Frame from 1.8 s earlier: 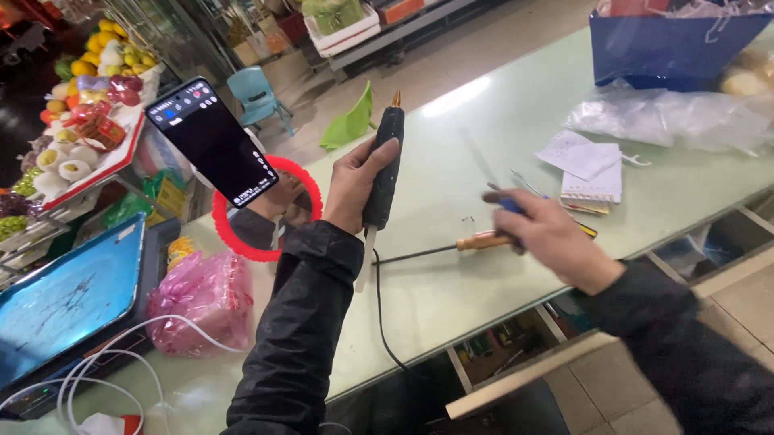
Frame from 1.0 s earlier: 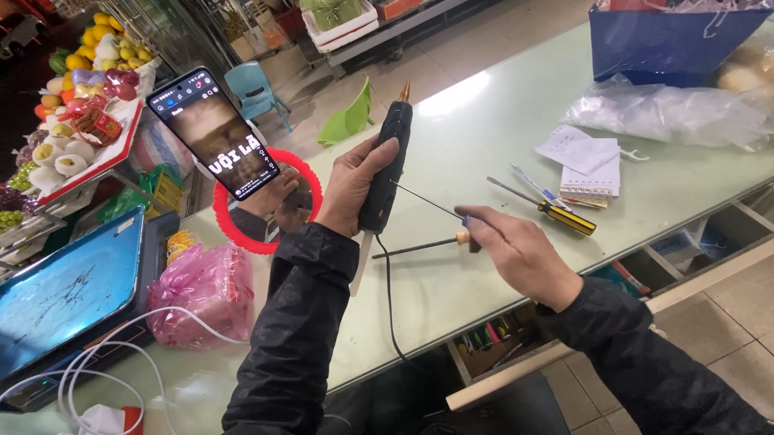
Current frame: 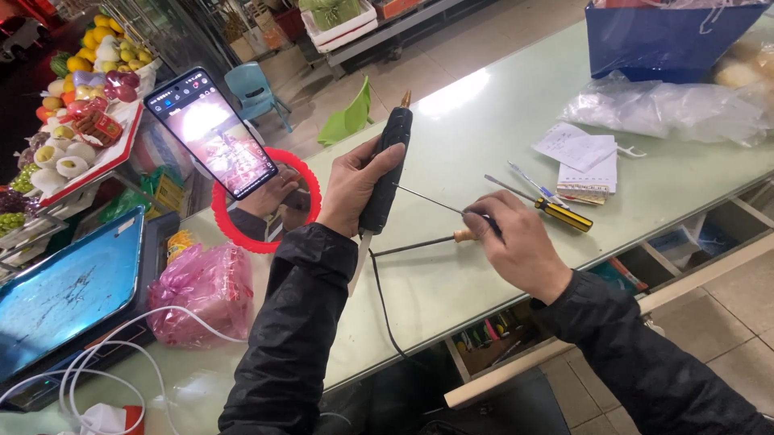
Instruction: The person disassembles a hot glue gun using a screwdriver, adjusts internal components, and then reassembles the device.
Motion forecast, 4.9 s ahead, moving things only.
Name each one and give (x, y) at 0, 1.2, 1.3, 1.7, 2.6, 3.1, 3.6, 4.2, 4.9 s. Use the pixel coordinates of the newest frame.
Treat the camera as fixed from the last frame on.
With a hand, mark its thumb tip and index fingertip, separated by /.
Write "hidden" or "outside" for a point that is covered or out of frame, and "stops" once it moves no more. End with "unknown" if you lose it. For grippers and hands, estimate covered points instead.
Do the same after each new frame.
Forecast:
black hot glue gun with orange trigger: (383, 179) (418, 198) (419, 196) (394, 195) (382, 196) (385, 189) (387, 195) (390, 198) (360, 194)
blue-handled screwdriver: (462, 213) (517, 216) (520, 219) (481, 232) (454, 248) (463, 227) (461, 230) (454, 235) (464, 221)
left hand: (403, 148)/(395, 136) (446, 199)/(420, 192) (445, 199)/(419, 192) (420, 174)/(405, 166) (410, 170)/(402, 161) (416, 165)/(401, 151) (418, 172)/(401, 158) (420, 173)/(404, 159) (377, 167)/(372, 158)
right hand: (466, 211)/(468, 207) (526, 226)/(528, 213) (525, 228)/(526, 215) (492, 231)/(481, 227) (458, 241)/(443, 264) (457, 235)/(467, 219) (461, 234)/(462, 226) (457, 232)/(446, 215) (467, 231)/(463, 220)

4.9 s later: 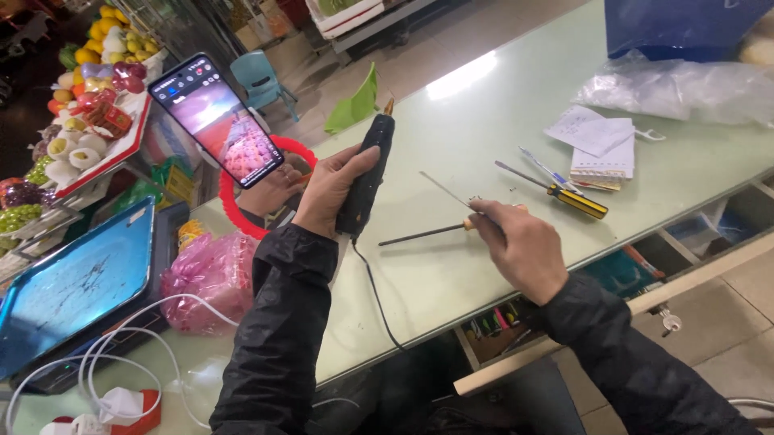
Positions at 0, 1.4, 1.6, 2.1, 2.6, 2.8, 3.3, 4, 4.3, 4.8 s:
black hot glue gun with orange trigger: (365, 181) (376, 191) (377, 189) (363, 202) (280, 244) (266, 258) (260, 275) (263, 291) (254, 288) (262, 284)
blue-handled screwdriver: (472, 208) (410, 190) (413, 188) (437, 180) (479, 181) (465, 182) (411, 262) (343, 269) (318, 273) (327, 270)
left hand: (381, 152)/(377, 144) (398, 170)/(366, 141) (397, 169)/(365, 141) (379, 178)/(361, 158) (244, 215)/(286, 204) (235, 239)/(274, 224) (226, 268)/(272, 251) (209, 268)/(267, 231) (209, 268)/(262, 228) (234, 270)/(270, 227)
right hand: (475, 218)/(470, 207) (395, 204)/(395, 206) (394, 205)/(393, 206) (436, 193)/(440, 186) (464, 205)/(489, 197) (471, 194)/(464, 192) (421, 286)/(404, 252) (361, 287)/(340, 257) (333, 286)/(308, 256) (341, 285)/(319, 254)

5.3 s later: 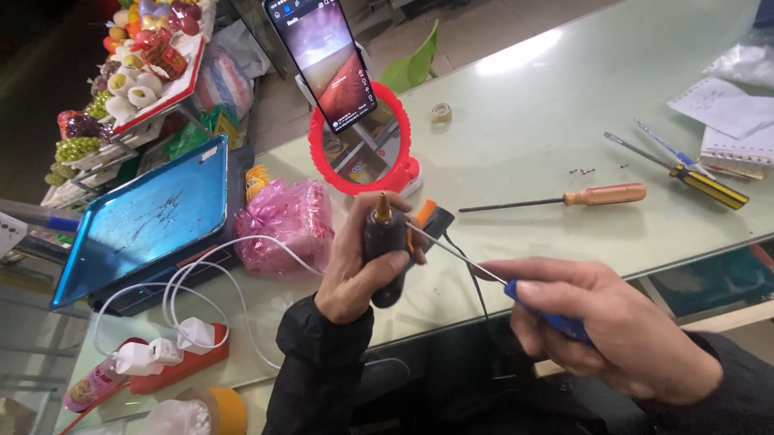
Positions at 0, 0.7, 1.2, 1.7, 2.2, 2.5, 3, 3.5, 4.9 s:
black hot glue gun with orange trigger: (391, 250) (442, 256) (453, 237) (435, 312) (444, 329) (429, 305) (415, 256) (402, 243) (379, 254)
blue-handled screwdriver: (502, 283) (538, 312) (529, 327) (512, 422) (521, 415) (535, 347) (517, 264) (506, 209) (483, 229)
left hand: (402, 258)/(407, 209) (450, 262)/(461, 251) (478, 250)/(469, 237) (455, 339)/(462, 310) (466, 362)/(464, 323) (451, 324)/(448, 295) (428, 206)/(438, 226) (404, 181)/(411, 202) (405, 199)/(400, 210)
right hand: (523, 287)/(474, 271) (560, 340)/(538, 302) (537, 341)/(511, 318) (540, 429)/(482, 433) (544, 428)/outside (543, 380)/(533, 352) (530, 259)/(517, 291) (513, 212)/(512, 201) (494, 245)/(477, 227)

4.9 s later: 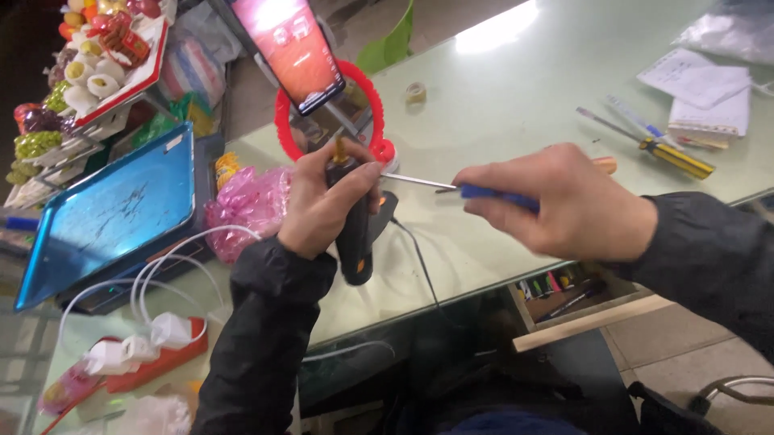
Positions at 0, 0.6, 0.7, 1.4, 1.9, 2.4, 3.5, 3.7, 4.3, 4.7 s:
black hot glue gun with orange trigger: (356, 220) (366, 220) (363, 220) (355, 223) (350, 223) (354, 228) (345, 228) (342, 230) (337, 229) (336, 228)
blue-handled screwdriver: (460, 188) (473, 176) (470, 174) (456, 172) (453, 180) (456, 175) (447, 173) (439, 171) (427, 182) (465, 162)
left hand: (380, 162)/(375, 174) (386, 159)/(379, 169) (384, 160)/(377, 170) (368, 161)/(363, 168) (371, 165)/(367, 172) (370, 164)/(364, 172) (360, 166)/(356, 178) (352, 167)/(349, 177) (344, 166)/(339, 176) (322, 172)/(327, 165)
right hand: (472, 204)/(455, 188) (486, 163)/(467, 204) (482, 172)/(467, 201) (465, 175)/(459, 173) (450, 184)/(460, 174) (462, 179)/(473, 183) (465, 175)/(461, 200) (451, 179)/(451, 169) (431, 197)/(442, 189) (485, 164)/(476, 169)

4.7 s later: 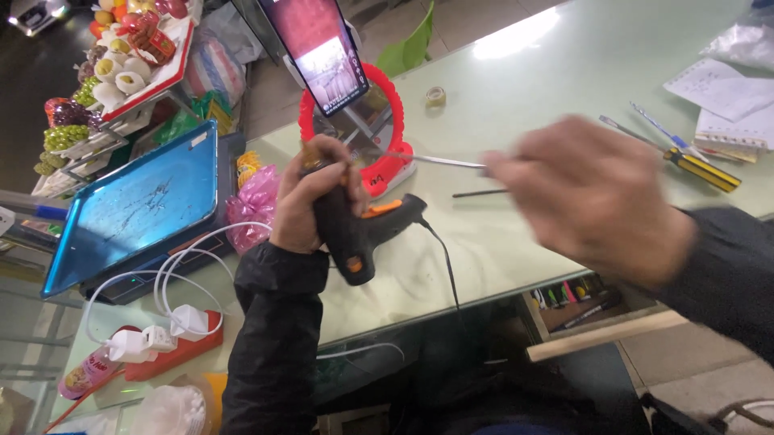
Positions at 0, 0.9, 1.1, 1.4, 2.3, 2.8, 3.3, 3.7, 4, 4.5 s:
black hot glue gun with orange trigger: (353, 227) (369, 241) (369, 238) (375, 235) (391, 227) (376, 220) (388, 213) (386, 230) (382, 221) (388, 226)
blue-handled screwdriver: (484, 167) (567, 259) (542, 267) (495, 256) (500, 296) (494, 250) (525, 239) (526, 259) (521, 240) (525, 245)
left hand: (342, 173)/(348, 166) (281, 169)/(318, 171) (271, 169)/(336, 164) (279, 172)/(355, 172) (376, 237)/(421, 216) (417, 231)/(418, 214) (435, 210)/(421, 219) (442, 231)/(426, 234) (432, 217)/(416, 225) (446, 224)/(426, 227)
right hand: (504, 169)/(495, 174) (578, 281)/(573, 265) (564, 286)/(546, 258) (519, 284)/(506, 240) (528, 306)/(475, 297) (522, 260)/(499, 239) (517, 261)/(535, 170) (561, 273)/(539, 267) (538, 264)/(536, 226) (556, 259)/(541, 240)

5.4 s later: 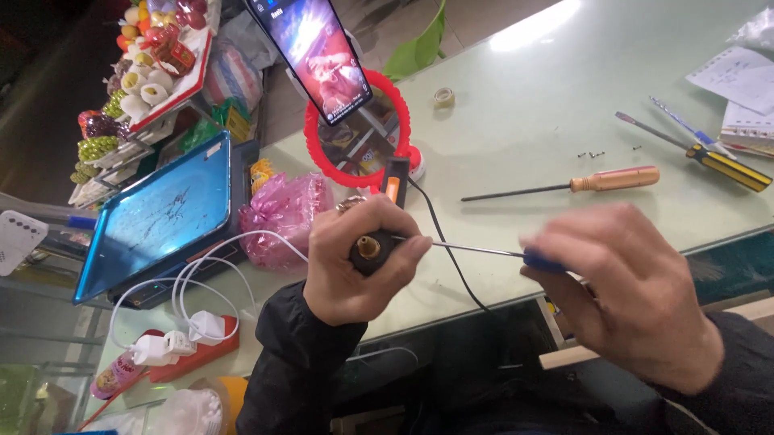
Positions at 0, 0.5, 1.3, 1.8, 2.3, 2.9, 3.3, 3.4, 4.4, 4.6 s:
black hot glue gun with orange trigger: (374, 247) (373, 245) (379, 252) (381, 253) (375, 233) (355, 225) (370, 224) (372, 223) (377, 230) (378, 235)
blue-handled screwdriver: (520, 255) (526, 260) (526, 255) (524, 279) (518, 290) (483, 280) (453, 286) (453, 288) (459, 292) (458, 307)
left hand: (427, 242)/(413, 244) (424, 239)/(409, 244) (428, 246)/(413, 250) (437, 270)/(411, 234) (379, 250)/(340, 221) (348, 231)/(334, 205) (374, 232)/(359, 218) (377, 233)/(362, 219) (391, 239)/(377, 227) (396, 239)/(382, 230)
right hand: (529, 284)/(541, 231) (555, 282)/(556, 250) (584, 293)/(549, 221) (563, 304)/(557, 284) (552, 306)/(550, 275) (508, 307)/(502, 275) (480, 312)/(466, 267) (481, 314)/(466, 268) (470, 330)/(477, 255) (480, 310)/(461, 336)

